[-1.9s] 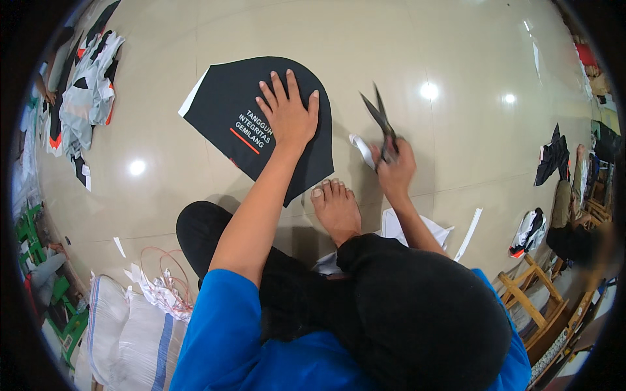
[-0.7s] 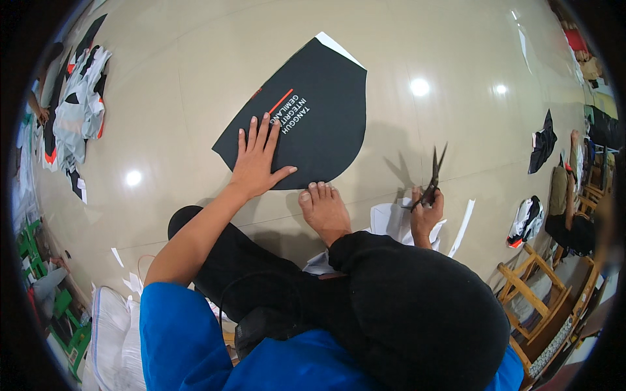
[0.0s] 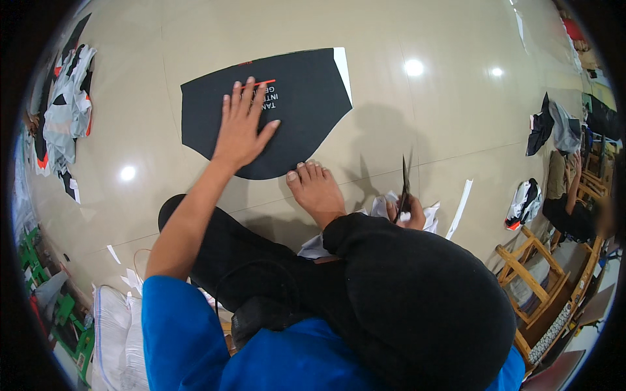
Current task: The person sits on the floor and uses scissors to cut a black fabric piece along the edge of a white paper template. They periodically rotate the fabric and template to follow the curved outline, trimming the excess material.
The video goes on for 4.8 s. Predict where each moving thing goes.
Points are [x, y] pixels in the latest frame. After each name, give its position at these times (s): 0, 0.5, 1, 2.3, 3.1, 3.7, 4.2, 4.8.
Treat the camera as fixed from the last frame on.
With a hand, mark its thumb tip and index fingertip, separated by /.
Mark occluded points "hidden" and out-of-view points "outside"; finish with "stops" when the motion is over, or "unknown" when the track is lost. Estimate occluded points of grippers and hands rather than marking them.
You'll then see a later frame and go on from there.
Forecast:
large black scissors: [406, 190] [368, 156] [364, 143] [364, 142] [361, 134] [358, 126] [358, 126] [355, 116]
left hand: [274, 122]/[263, 84] [296, 113]/[277, 83] stops
right hand: [305, 182]/[314, 173] [365, 173]/[369, 184] [360, 163]/[365, 174] [358, 162]/[365, 174] [355, 157]/[363, 167] [352, 148]/[359, 159] [351, 148]/[358, 158] [350, 138]/[358, 149]

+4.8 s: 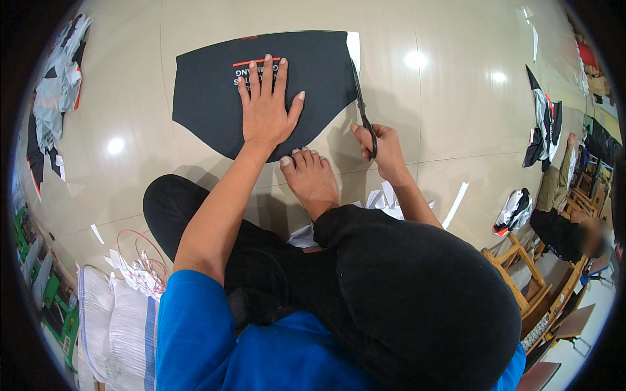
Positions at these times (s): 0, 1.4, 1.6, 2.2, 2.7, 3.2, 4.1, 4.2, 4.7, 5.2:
large black scissors: [361, 106] [373, 139] [378, 138] [395, 126] [393, 128] [394, 128] [394, 128] [393, 127] [394, 128] [387, 136]
left hand: [300, 93]/[284, 60] [320, 39]/[308, 29] [323, 39]/[316, 32] [327, 33]/[323, 32] [339, 37]/[335, 29] [338, 36]/[334, 30] [343, 38]/[341, 31] [342, 37]/[341, 30] [339, 34]/[340, 28] [338, 58]/[340, 34]
right hand: [354, 127]/[360, 140] [366, 160]/[377, 174] [369, 161]/[378, 174] [386, 151]/[398, 160] [386, 152]/[399, 161] [387, 152]/[400, 162] [387, 152]/[400, 162] [387, 152]/[399, 162] [388, 153]/[400, 161] [380, 159]/[389, 169]

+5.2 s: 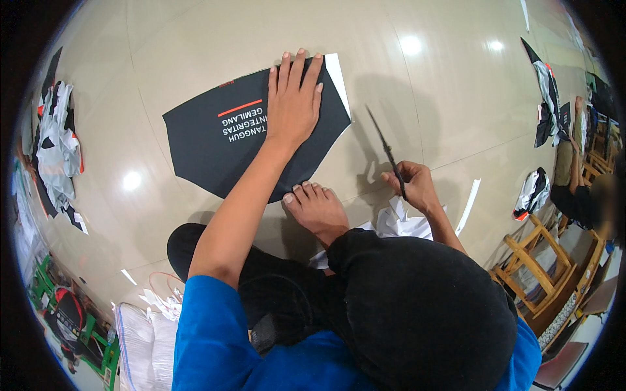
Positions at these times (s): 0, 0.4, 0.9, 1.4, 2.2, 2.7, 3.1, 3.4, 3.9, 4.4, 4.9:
large black scissors: [387, 150] [378, 158] [368, 143] [358, 124] [356, 121] [355, 121] [355, 121] [354, 116] [351, 113] stops
right hand: [384, 176]/[395, 183] [377, 183]/[387, 193] [367, 169]/[376, 180] [357, 149]/[367, 162] [353, 148]/[363, 159] [353, 147]/[366, 158] [352, 147]/[362, 159] [350, 143]/[360, 154] [349, 140]/[358, 150] [346, 139]/[359, 151] [346, 138]/[355, 147]

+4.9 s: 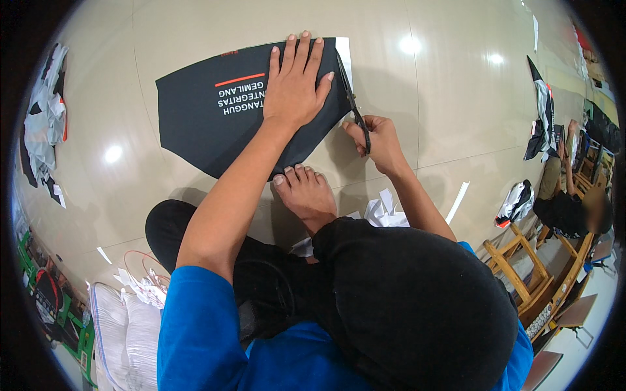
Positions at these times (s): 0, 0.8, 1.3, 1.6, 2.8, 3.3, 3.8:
large black scissors: [351, 98] [345, 95] [338, 94] [334, 92] [335, 86] stops
right hand: [344, 124]/[352, 135] [337, 120]/[344, 134] [328, 121]/[334, 133] [320, 119]/[324, 132] [321, 109]/[325, 121] stops

